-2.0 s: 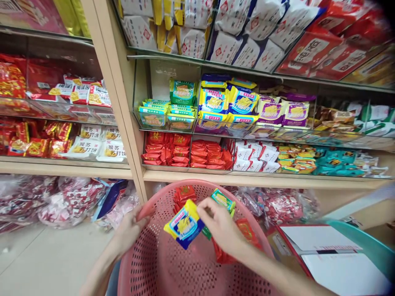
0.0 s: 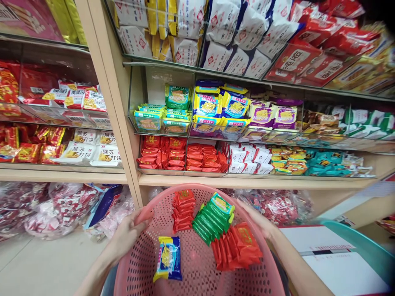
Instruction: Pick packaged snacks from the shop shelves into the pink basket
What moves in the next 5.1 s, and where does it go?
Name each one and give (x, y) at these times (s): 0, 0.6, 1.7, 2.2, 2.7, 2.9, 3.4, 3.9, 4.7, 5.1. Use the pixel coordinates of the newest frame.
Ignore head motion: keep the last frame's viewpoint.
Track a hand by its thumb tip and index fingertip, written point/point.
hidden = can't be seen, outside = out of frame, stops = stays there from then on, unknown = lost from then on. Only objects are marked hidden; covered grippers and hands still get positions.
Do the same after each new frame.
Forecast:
pink plastic basket: (196, 253) (199, 258) (195, 251) (202, 221) (207, 206) (201, 200) stops
left hand: (153, 219)/(155, 209) (159, 212)/(163, 203) (161, 208)/(165, 197) (173, 194)/(174, 193) (173, 190)/(176, 188) (166, 194)/(168, 188) (159, 193)/(160, 188) (150, 189)/(152, 182) (208, 83)/(211, 81) (210, 83)/(209, 84)
right hand: (236, 199)/(228, 201) (247, 222)/(239, 217) unknown

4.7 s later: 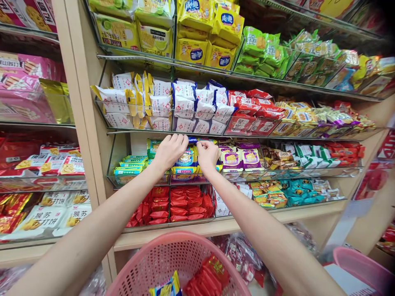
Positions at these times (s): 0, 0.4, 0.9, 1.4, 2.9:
blue and yellow cracker packet: (193, 142) (193, 143) (194, 144) (162, 199) (167, 268)
left hand: (183, 144)/(186, 140) (184, 143)/(185, 142) (183, 144)/(185, 142) (164, 205)/(160, 197) (166, 272)/(161, 247)
right hand: (199, 142)/(196, 144) (197, 145)/(194, 147) (209, 139)/(200, 142) (180, 206)/(175, 194) (172, 262)/(172, 255)

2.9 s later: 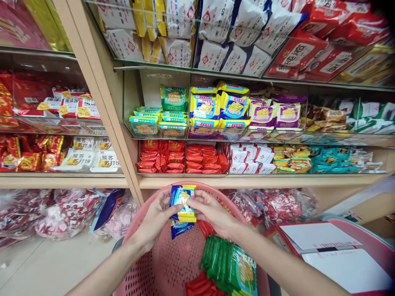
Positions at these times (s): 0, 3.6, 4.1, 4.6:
blue and yellow cracker packet: (183, 203) (186, 215) stops
blue and yellow cracker packet: (235, 107) (233, 104) (240, 95) (274, 68)
right hand: (188, 200)/(187, 195) (230, 113)/(233, 103) (236, 102)/(242, 95) (266, 84)/(269, 75)

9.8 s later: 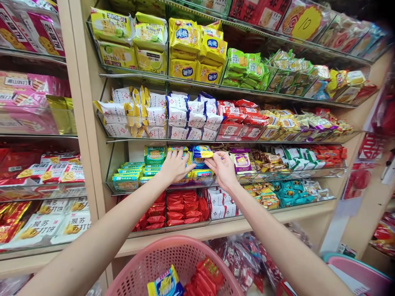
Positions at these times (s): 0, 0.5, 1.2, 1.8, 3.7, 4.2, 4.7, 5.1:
blue and yellow cracker packet: (202, 153) (216, 189) (189, 282) (170, 270) (164, 282) stops
left hand: (195, 165)/(189, 154) (189, 190)/(195, 161) outside/(205, 245) outside/(171, 247) unknown
right hand: (213, 153)/(217, 154) (239, 192)/(241, 193) (206, 262)/(205, 263) (209, 254)/(203, 249) (189, 150)/(188, 150) (190, 148)/(188, 149) (190, 148)/(187, 149) (197, 145)/(195, 149)

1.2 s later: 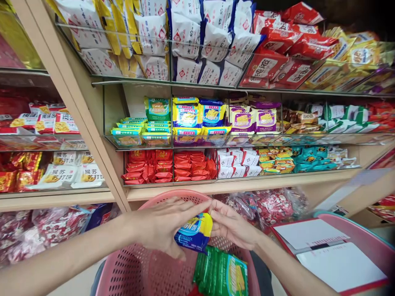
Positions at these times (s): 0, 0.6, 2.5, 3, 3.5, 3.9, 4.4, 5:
blue and yellow cracker packet: (194, 231) (176, 214) (171, 222) stops
blue and yellow cracker packet: hidden hidden hidden hidden (195, 91) (198, 86) (198, 92) (175, 116)
left hand: (186, 264)/(211, 200) (174, 230)/(177, 197) unknown
right hand: (211, 213)/(209, 213) (213, 206)/(208, 202) (197, 101)/(196, 101) (199, 97)/(196, 100) (199, 98)/(195, 100) (209, 88)/(206, 97) (207, 104)/(204, 95) (212, 115)/(206, 113)

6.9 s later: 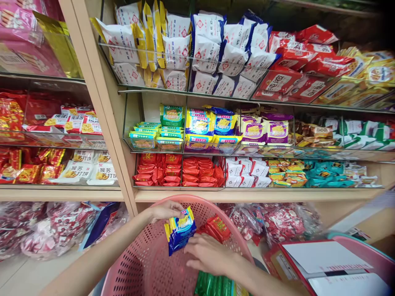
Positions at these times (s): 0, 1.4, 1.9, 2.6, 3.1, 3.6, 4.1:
blue and yellow cracker packet: (180, 225) (181, 219) (185, 219) stops
blue and yellow cracker packet: hidden hidden hidden (216, 107) (223, 107) (221, 109) (214, 148)
left hand: (186, 217)/(187, 217) (184, 217)/(188, 209) (208, 135)/(207, 134) (209, 107)/(210, 108) (211, 107)/(210, 108) (209, 115)/(209, 118) (191, 171)/(211, 160)

